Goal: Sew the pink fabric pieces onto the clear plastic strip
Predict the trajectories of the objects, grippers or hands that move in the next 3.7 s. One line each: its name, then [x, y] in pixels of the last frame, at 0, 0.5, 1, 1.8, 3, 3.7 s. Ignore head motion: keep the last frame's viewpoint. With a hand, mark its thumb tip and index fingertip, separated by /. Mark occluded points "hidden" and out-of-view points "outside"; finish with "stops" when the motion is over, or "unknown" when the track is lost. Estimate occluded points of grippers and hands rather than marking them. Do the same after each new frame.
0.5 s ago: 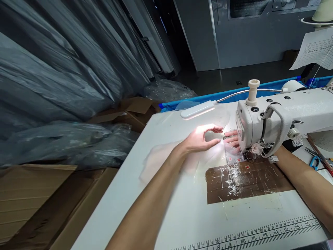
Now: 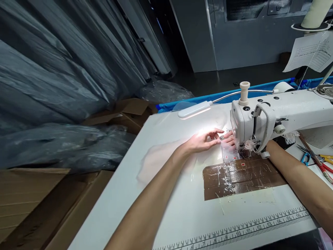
blue thread snips: [305, 158] [305, 158] [301, 166] hidden hidden hidden
sheer pink fabric piece: [225, 149] [228, 150] [225, 161] [221, 161] [220, 157] [221, 136]
left hand: [220, 141]/[224, 136] [223, 145]/[224, 137] [243, 162]/[243, 155] [236, 158]/[239, 151] [232, 149]/[232, 141] [225, 125]/[226, 124]

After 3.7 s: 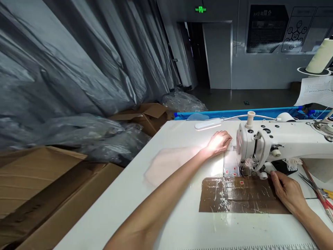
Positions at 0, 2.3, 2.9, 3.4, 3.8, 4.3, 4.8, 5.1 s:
sheer pink fabric piece: hidden [231, 203] [243, 192] [246, 193] [237, 193] stops
left hand: [230, 141]/[231, 140] [217, 201]/[221, 202] [223, 178]/[223, 170] [237, 204]/[239, 187] [233, 199]/[228, 177] [230, 186]/[222, 171] [231, 189]/[224, 174] [231, 189]/[224, 174]
right hand: [271, 173]/[269, 180] [259, 213]/[249, 203] [260, 184]/[254, 181] [256, 190]/[262, 190] [242, 185]/[240, 186] [248, 188]/[239, 179] [252, 192]/[242, 190] [253, 192]/[242, 189]

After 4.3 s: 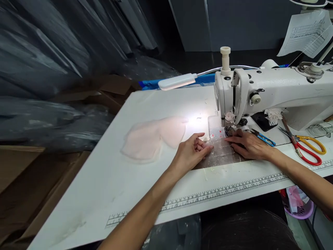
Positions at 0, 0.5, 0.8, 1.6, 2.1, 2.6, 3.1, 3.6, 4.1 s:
left hand: [214, 145]/[206, 135] [215, 147]/[208, 137] [215, 147]/[208, 137] [224, 146]/[225, 146] [223, 137]/[223, 134] [222, 141]/[225, 135] [222, 141]/[225, 136] [224, 142]/[225, 135] [225, 145]/[226, 144]
right hand: [232, 145]/[223, 139] [235, 148]/[226, 147] [236, 147]/[226, 147] [238, 155]/[227, 158] [233, 148]/[224, 144] [234, 148]/[224, 145] stops

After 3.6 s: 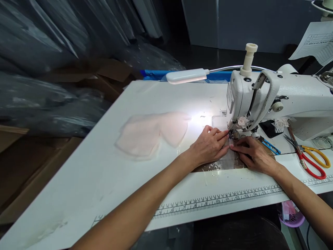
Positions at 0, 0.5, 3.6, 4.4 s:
sheer pink fabric piece: [227, 152] [227, 150] [225, 145] [227, 142]
left hand: [228, 145]/[229, 138] [229, 150]/[230, 148] [221, 182]/[222, 170] [229, 153]/[230, 155]
right hand: [240, 153]/[229, 149] [240, 152]/[229, 148] [246, 148]/[236, 147] [240, 146]/[230, 145]

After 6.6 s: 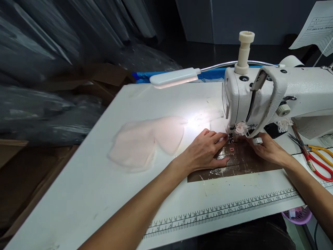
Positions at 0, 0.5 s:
right hand: [247, 135]/[247, 145] [243, 142]/[241, 142]

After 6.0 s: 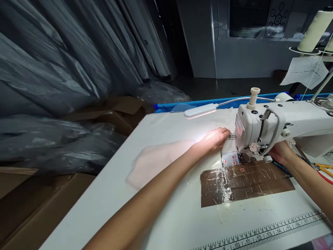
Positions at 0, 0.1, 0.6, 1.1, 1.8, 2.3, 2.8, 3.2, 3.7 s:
sheer pink fabric piece: [228, 146] [226, 145] [202, 159] [194, 161] [198, 154] [198, 152] hidden hidden hidden
left hand: [223, 138]/[225, 141] [222, 138]/[224, 139] [218, 154]/[213, 153] [216, 154]/[208, 153] [219, 145]/[209, 147] [217, 140]/[209, 143] unknown
right hand: [263, 123]/[257, 128] [266, 132]/[261, 141] [266, 155]/[260, 158] [266, 158]/[260, 161] [267, 158]/[260, 162] [267, 158]/[259, 161] [267, 156]/[262, 159] [268, 156]/[262, 155] [278, 162]/[274, 164]

